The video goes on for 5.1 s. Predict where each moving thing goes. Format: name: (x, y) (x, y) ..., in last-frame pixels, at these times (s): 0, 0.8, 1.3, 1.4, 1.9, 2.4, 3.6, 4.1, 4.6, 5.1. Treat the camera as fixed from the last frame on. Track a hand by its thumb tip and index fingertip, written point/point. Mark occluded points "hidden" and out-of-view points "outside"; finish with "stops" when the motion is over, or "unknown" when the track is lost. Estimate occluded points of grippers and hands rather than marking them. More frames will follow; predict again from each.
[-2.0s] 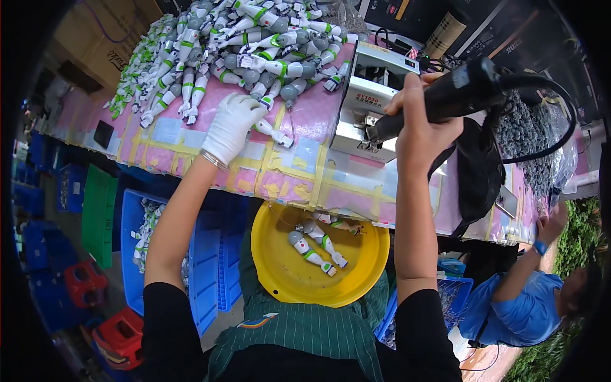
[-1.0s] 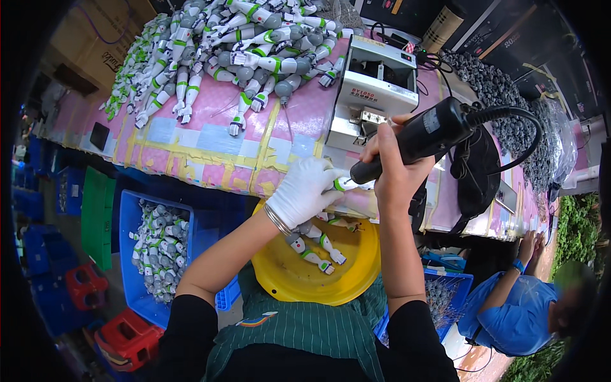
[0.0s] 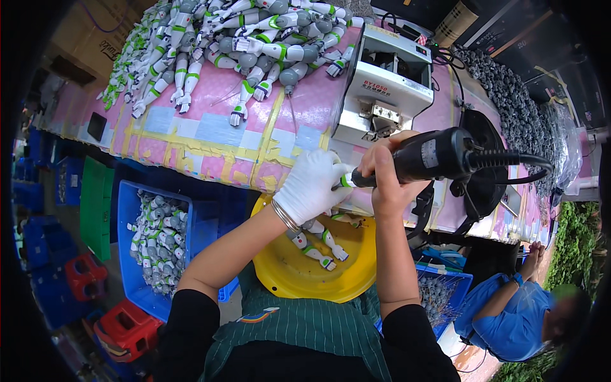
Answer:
black electric screwdriver: (422, 158) (421, 163) (421, 165) (422, 158) (475, 141) (447, 81) (437, 142) (423, 159) (423, 163) (468, 140)
white and green toy arm: (344, 180) (343, 179) (342, 179) (342, 178) (341, 221) (330, 224) stops
white and green toy arm: (281, 52) (281, 52) (281, 52) (281, 52) (281, 52) (268, 50) (345, 179) (344, 177) (347, 175) (341, 226)
left hand: (347, 192)/(342, 177) (345, 192)/(335, 176) (343, 190)/(335, 175) (344, 190)/(335, 175) (341, 230)/(339, 201) (298, 58)/(285, 50) (341, 189)/(344, 170) (346, 189)/(343, 173) (347, 188)/(343, 172) (340, 224)/(336, 204)
right hand: (376, 147)/(392, 136) (373, 152)/(394, 138) (377, 146)/(391, 142) (381, 141)/(390, 140) (440, 116)/(448, 103) (412, 64)/(420, 67) (395, 130)/(407, 123) (380, 147)/(393, 139) (382, 144)/(394, 143) (427, 116)/(436, 108)

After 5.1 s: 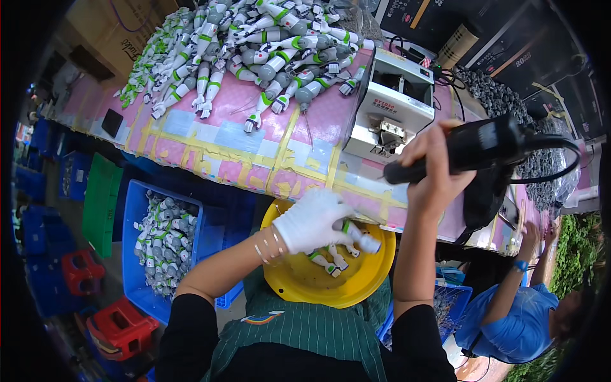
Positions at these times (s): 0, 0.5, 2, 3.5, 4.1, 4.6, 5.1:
black electric screwdriver: (463, 148) (456, 103) (428, 164) (473, 110) (453, 112) (452, 150) (440, 156)
white and green toy arm: (349, 230) (329, 251) stops
white and green toy arm: (265, 100) (268, 110) (355, 184) (352, 253) stops
white and green toy arm: hidden hidden (298, 71) (298, 71) (285, 115) (356, 184) (359, 192)
left hand: (347, 230)/(344, 212) (267, 104)/(278, 99) (355, 193)/(358, 178) (312, 118)/(318, 105) (273, 107)/(282, 102) (343, 197)/(353, 181) (351, 202)/(360, 184)
right hand: (428, 128)/(436, 122) (424, 83)/(429, 85) (392, 153)/(403, 146) (444, 90)/(449, 89) (421, 100)/(428, 100) (424, 133)/(430, 132) (402, 145)/(413, 140)

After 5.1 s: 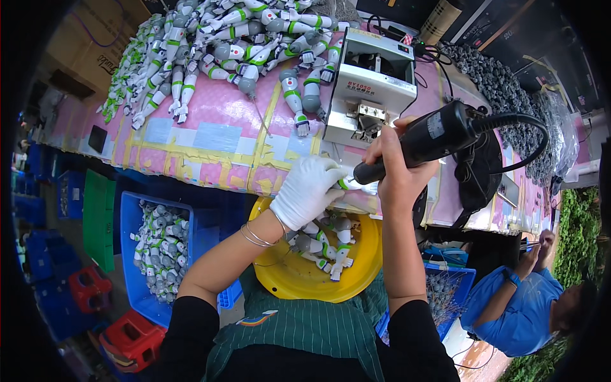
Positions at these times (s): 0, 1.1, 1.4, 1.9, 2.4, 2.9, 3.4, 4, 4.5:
black electric screwdriver: (427, 138) (417, 142) (441, 166) (432, 131) (459, 137) (445, 79) (431, 87) (456, 128) (428, 136)
white and green toy arm: (343, 182) (346, 180) (352, 217) (328, 244) (310, 264) stops
white and green toy arm: (292, 96) (292, 96) (288, 98) (283, 99) (278, 101) (272, 81) (280, 126) (341, 171) (347, 183)
left hand: (338, 193)/(345, 174) (347, 189)/(345, 174) (338, 226)/(335, 217) (350, 250)/(344, 228) (294, 91)/(287, 80) (279, 94)/(277, 91) (270, 113)/(278, 109) (334, 181)/(342, 163) (341, 193)/(344, 175)
right hand: (383, 130)/(395, 123) (379, 133)/(389, 133) (399, 146)/(390, 152) (404, 103)/(407, 133) (435, 116)/(440, 106) (404, 61)/(416, 56) (393, 78)/(406, 73) (422, 112)/(431, 103) (385, 128)/(400, 117)

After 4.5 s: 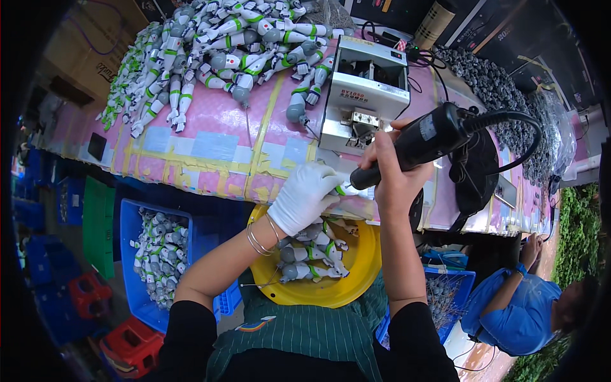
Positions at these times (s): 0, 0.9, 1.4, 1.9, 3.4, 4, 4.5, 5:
black electric screwdriver: (420, 141) (415, 157) (431, 151) (432, 102) (432, 95) (409, 112) (407, 127) (396, 143)
white and green toy arm: (341, 189) (344, 185) (341, 213) hidden hidden hidden hidden hidden
white and green toy arm: (301, 94) (301, 94) (301, 94) (316, 78) (333, 184) (331, 180) (329, 180) (326, 174)
left hand: (337, 199)/(339, 181) (345, 197)/(342, 181) (347, 215)/(338, 202) (319, 87)/(313, 77) (322, 197)/(332, 184) (326, 193)/(328, 173) (328, 191)/(330, 170) (328, 186)/(329, 168)
right hand: (377, 134)/(392, 123) (374, 145)/(384, 141) (403, 126)/(401, 142) (412, 75)/(425, 75) (394, 79)/(404, 79) (369, 103)/(384, 96) (366, 120)/(379, 112) (354, 134)/(368, 124)

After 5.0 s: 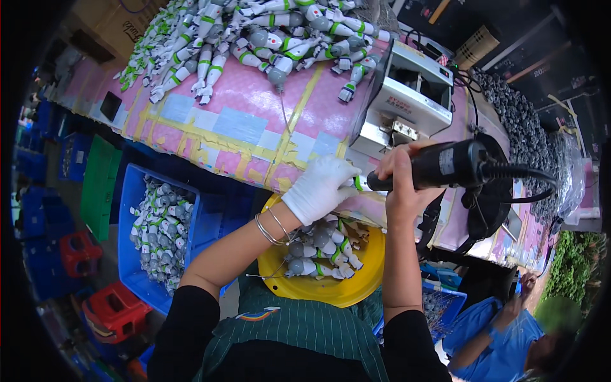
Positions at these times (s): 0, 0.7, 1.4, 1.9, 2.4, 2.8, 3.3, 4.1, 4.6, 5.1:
black electric screwdriver: (434, 167) (436, 163) hidden hidden (471, 123) (473, 122) (449, 155) (435, 175) (435, 170) (491, 155)
white and green toy arm: (288, 59) (288, 59) (288, 59) (297, 55) (316, 182) (366, 196) (363, 194) (363, 192) (361, 198) hidden
left hand: (351, 191)/(356, 173) (368, 183)/(362, 172) (334, 175)/(330, 165) (301, 70)/(301, 60) (314, 192)/(323, 163) (352, 209)/(358, 188) (354, 204)/(362, 183) (358, 206)/(356, 189) (359, 205)/(359, 189) (248, 104)/(244, 84)
right hand: (396, 149)/(411, 142) (411, 139)/(420, 149) (462, 116)/(460, 133) (467, 115)/(471, 116) (457, 97)/(461, 93) (438, 97)/(448, 101) (413, 140)/(425, 133) (396, 160)/(409, 158) (404, 154)/(414, 149) (469, 130)/(475, 120)

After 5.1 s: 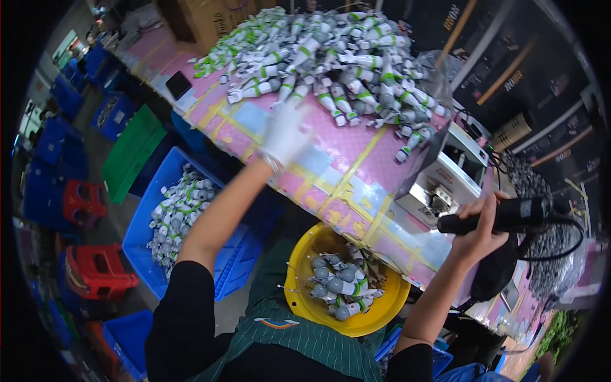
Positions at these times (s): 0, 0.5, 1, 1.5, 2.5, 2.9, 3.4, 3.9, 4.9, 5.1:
black electric screwdriver: (501, 216) (502, 189) (473, 154) (465, 189) (424, 201) (414, 196) (452, 215) (504, 197) (459, 211) (462, 228)
white and green toy arm: (299, 95) (333, 139) (308, 141) (375, 221) hidden hidden (394, 228) hidden hidden hidden
white and green toy arm: hidden hidden (344, 152) (344, 152) (344, 152) (344, 152) (344, 152) (343, 156) (391, 229) (399, 244)
left hand: (315, 136)/(315, 118) (328, 145)/(332, 131) (289, 133)/(303, 125) (358, 226)/(372, 215) (386, 228)/(394, 215) (384, 225)/(391, 211) (385, 236)/(388, 223) (338, 161)/(349, 151) (382, 238)/(388, 225) (386, 238)/(386, 233)
right hand: (489, 196)/(494, 189) (476, 168)/(478, 170) (456, 160)/(464, 159) (446, 185)/(460, 182) (396, 200)/(416, 197) (395, 197)/(405, 189) (428, 201)/(442, 200) (487, 174)/(493, 173) (442, 194)/(453, 190) (450, 212)/(441, 221)

